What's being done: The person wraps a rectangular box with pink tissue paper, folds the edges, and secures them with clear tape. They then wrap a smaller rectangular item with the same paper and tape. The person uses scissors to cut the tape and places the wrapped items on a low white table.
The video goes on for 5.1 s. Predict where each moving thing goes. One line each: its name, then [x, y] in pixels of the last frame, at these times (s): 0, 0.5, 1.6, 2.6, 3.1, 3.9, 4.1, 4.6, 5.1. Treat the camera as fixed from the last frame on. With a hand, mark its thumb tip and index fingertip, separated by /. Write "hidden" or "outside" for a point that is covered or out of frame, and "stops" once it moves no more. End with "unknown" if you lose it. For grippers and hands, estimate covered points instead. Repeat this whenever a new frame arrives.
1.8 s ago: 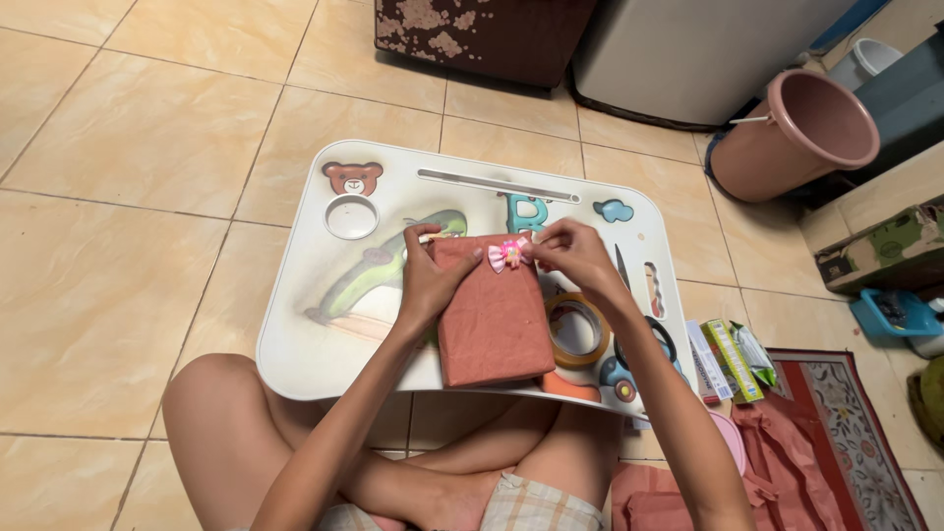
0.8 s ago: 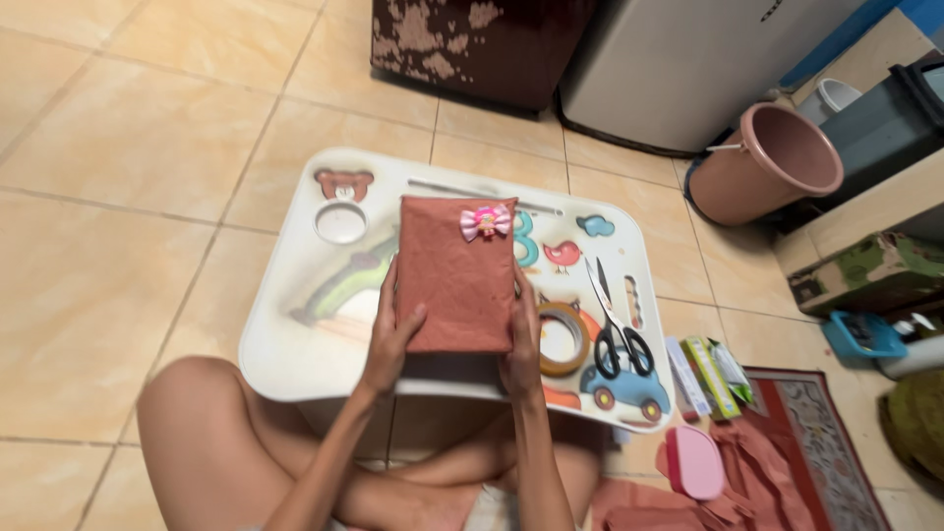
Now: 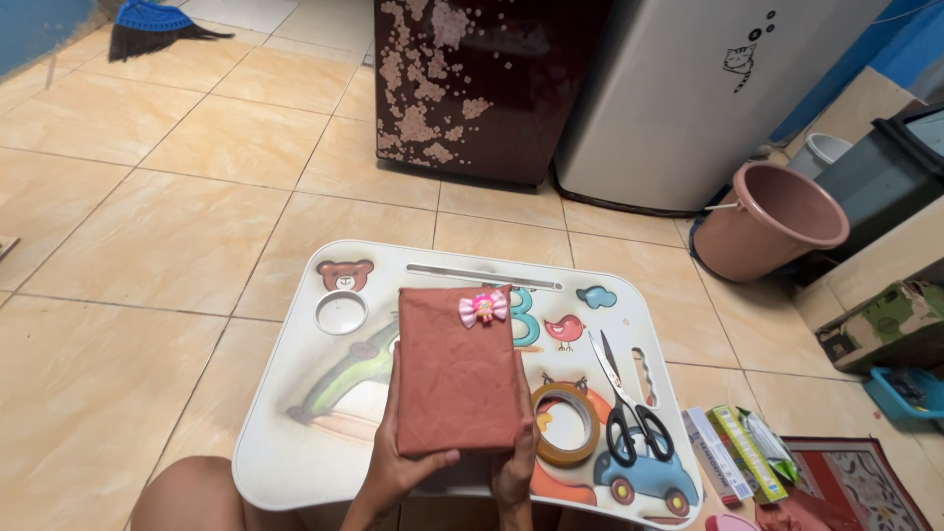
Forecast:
pink wrapped gift box with bow: [457, 369] [485, 380] [477, 403] [468, 385] [471, 398] [484, 327] [484, 333] [463, 368] [479, 382]
left hand: [463, 456]/[399, 352] [425, 408]/[426, 356] [440, 442]/[436, 383] [441, 434]/[427, 382] [434, 445]/[426, 379] [446, 349]/[433, 304] [435, 326]/[443, 315] [399, 316]/[461, 313] [433, 332]/[485, 332]
right hand: [531, 418]/[516, 369] [540, 444]/[551, 368] [551, 443]/[543, 390] [526, 442]/[552, 402] [506, 456]/[510, 414] [506, 376]/[516, 354] [510, 378]/[515, 344] [513, 397]/[494, 383] [535, 406]/[509, 390]

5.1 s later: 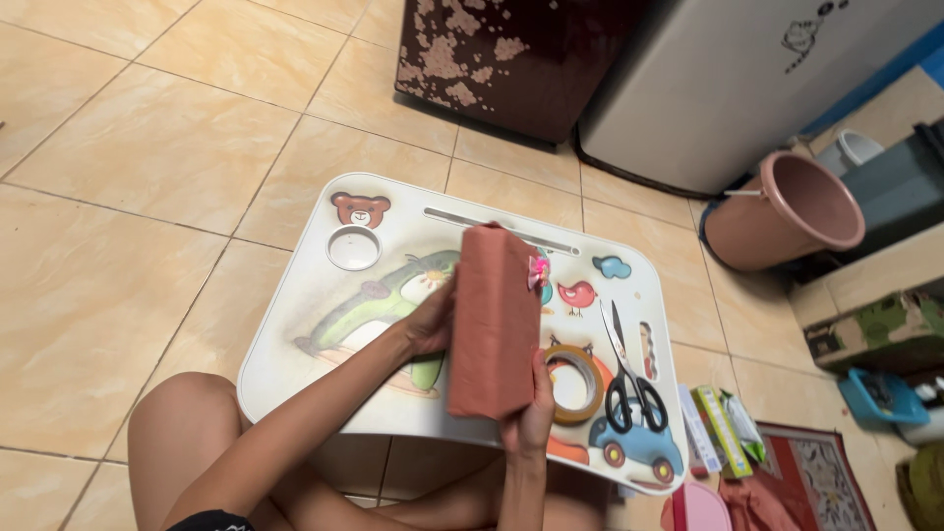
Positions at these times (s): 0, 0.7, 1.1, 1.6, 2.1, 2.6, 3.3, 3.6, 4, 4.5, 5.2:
pink wrapped gift box with bow: [494, 322] [525, 323] [522, 325] [504, 331] [508, 328] [511, 311] [507, 302] [505, 302] [504, 299] [495, 298] [514, 316]
left hand: [459, 265]/[506, 276] [484, 308]/[503, 307] [480, 310]/[500, 310] [467, 303]/[491, 300] [470, 301]/[485, 302] [471, 296]/[484, 266] [456, 259]/[471, 271] [454, 259]/[472, 269] [443, 252]/[469, 266] [475, 284]/[498, 281] [481, 308]/[503, 297]
right hand: [545, 352]/[520, 334] [518, 371]/[483, 348] [516, 385]/[496, 363] [454, 411]/[518, 366] [465, 390]/[495, 383] [521, 374]/[548, 351] [538, 364]/[529, 342] [537, 364]/[528, 344] [541, 370]/[528, 348] [537, 366]/[513, 347] [515, 373]/[471, 352]

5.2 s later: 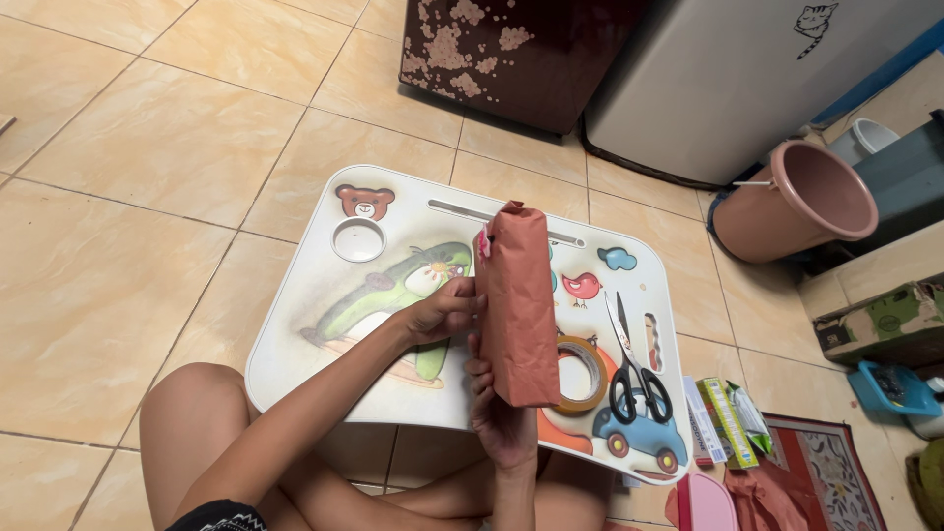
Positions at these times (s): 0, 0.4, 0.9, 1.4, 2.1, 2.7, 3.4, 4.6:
pink wrapped gift box with bow: [518, 305] [511, 305] [513, 310] [512, 306] [535, 300] [533, 284] [518, 279] [516, 279]
left hand: [484, 298]/[506, 287] [476, 292]/[495, 278] [479, 295]/[497, 283] [478, 289]/[498, 282] [489, 300]/[503, 272] [487, 348]/[474, 262] [477, 349]/[460, 262] [474, 350]/[457, 267]
right hand: [518, 363]/[474, 342] [516, 392]/[539, 345] [484, 390]/[531, 352] [487, 385]/[528, 351] [535, 373]/[572, 347] [531, 359]/[555, 322] [526, 350]/[538, 321] [534, 349]/[546, 321]

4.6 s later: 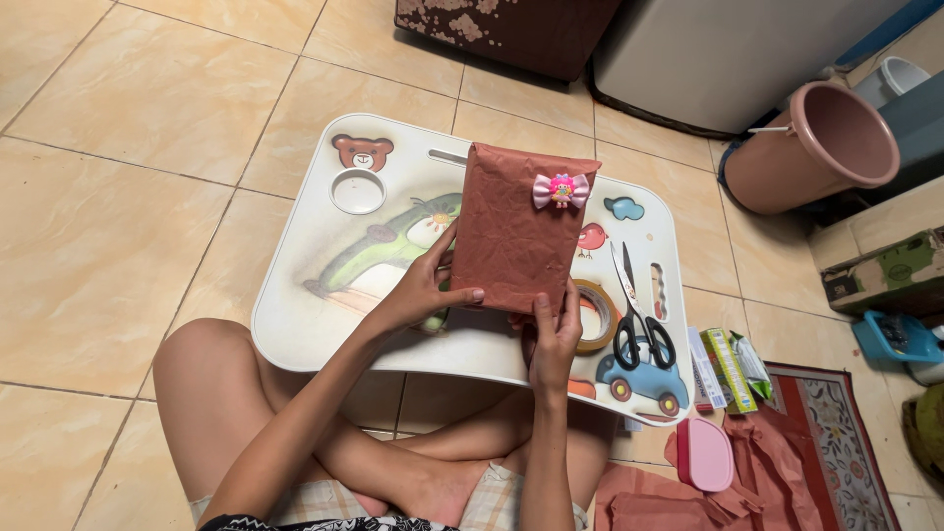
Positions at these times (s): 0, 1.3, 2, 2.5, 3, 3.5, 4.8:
pink wrapped gift box with bow: [521, 229] [425, 191] [369, 169] [380, 177] stops
large pink tissue paper sheet: [664, 501] [664, 501] [664, 501] [664, 501] [664, 501] [664, 501] outside
left hand: [481, 297]/[461, 217] [402, 236]/[374, 199] [341, 211]/[314, 184] [354, 205]/[312, 170] [583, 377]/[598, 360] [629, 412]/[633, 413] [682, 485]/[686, 474]
right hand: [540, 295]/[552, 268] [467, 241]/[474, 218] [412, 231]/[418, 191] [426, 241]/[446, 197] [620, 388]/[614, 373] [711, 530]/[706, 517] outside

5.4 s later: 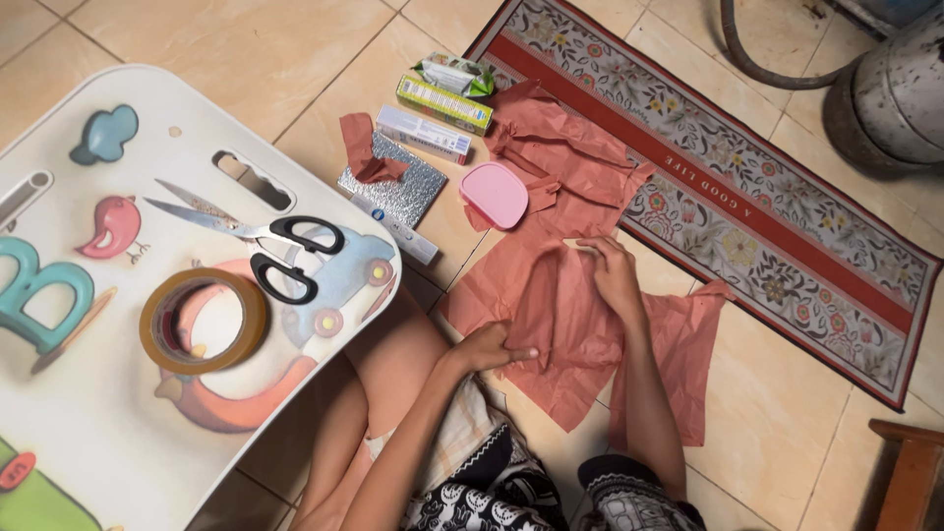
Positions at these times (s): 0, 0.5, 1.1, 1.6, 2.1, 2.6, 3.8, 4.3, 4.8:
small pink tissue paper sheet: [568, 155] [568, 166] [579, 169] [96, 403] [40, 530] [71, 514] [121, 436] [87, 482] [68, 498]
large pink tissue paper sheet: [546, 322] [542, 333] [514, 343] stops
left hand: [530, 354]/[520, 334] [509, 344]/[506, 314] [490, 331]/[482, 307] [111, 486]/[105, 405] outside outside [107, 442]/outside outside outside
right hand: [598, 252]/[584, 240] [561, 207]/[568, 186] [605, 174]/[598, 153] [164, 507]/[136, 477] outside [92, 495]/outside [21, 463]/[4, 371] [16, 479]/outside [112, 529]/[50, 450]

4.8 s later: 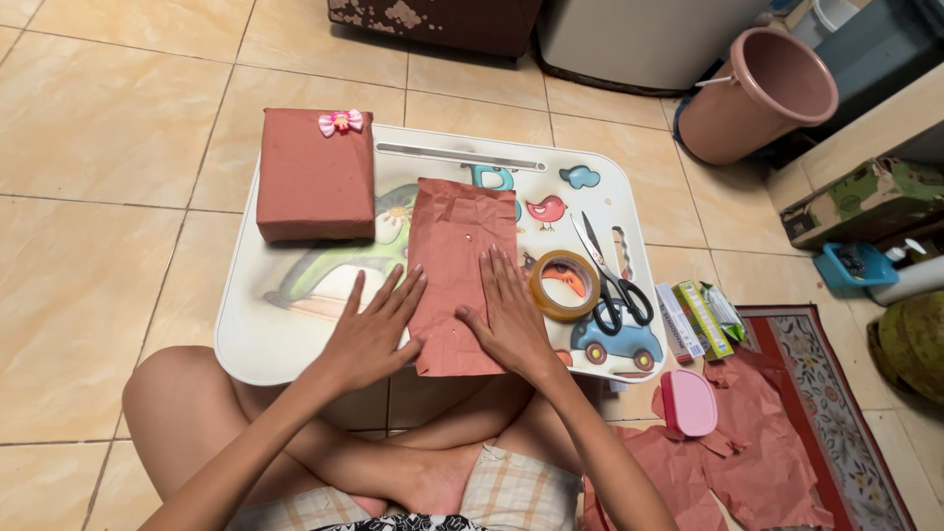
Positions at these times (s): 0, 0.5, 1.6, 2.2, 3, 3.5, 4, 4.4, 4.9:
small pink tissue paper sheet: [465, 277] [465, 268] [488, 268] [480, 260] [499, 268] [476, 274] [470, 269] [472, 269] [480, 269]
white Sensodyne toothpaste box: [679, 323] [679, 323] [679, 323] [684, 321] [714, 284] [517, 252] [475, 258] stops
left hand: [420, 340]/[420, 276] [459, 300]/[452, 255] [448, 297]/[468, 267] [474, 308]/[481, 269] [493, 303]/[495, 263] [433, 283]/[416, 239] [429, 286]/[413, 241] [427, 286]/[434, 258] [437, 293]/[428, 245]
right hand: [457, 310]/[486, 252] [461, 300]/[487, 246] [590, 323]/[608, 294] [719, 355]/[727, 342] [757, 330]/[731, 315] [537, 293]/[541, 279] [482, 295]/[490, 285] [484, 298]/[492, 291] [450, 315]/[481, 256]

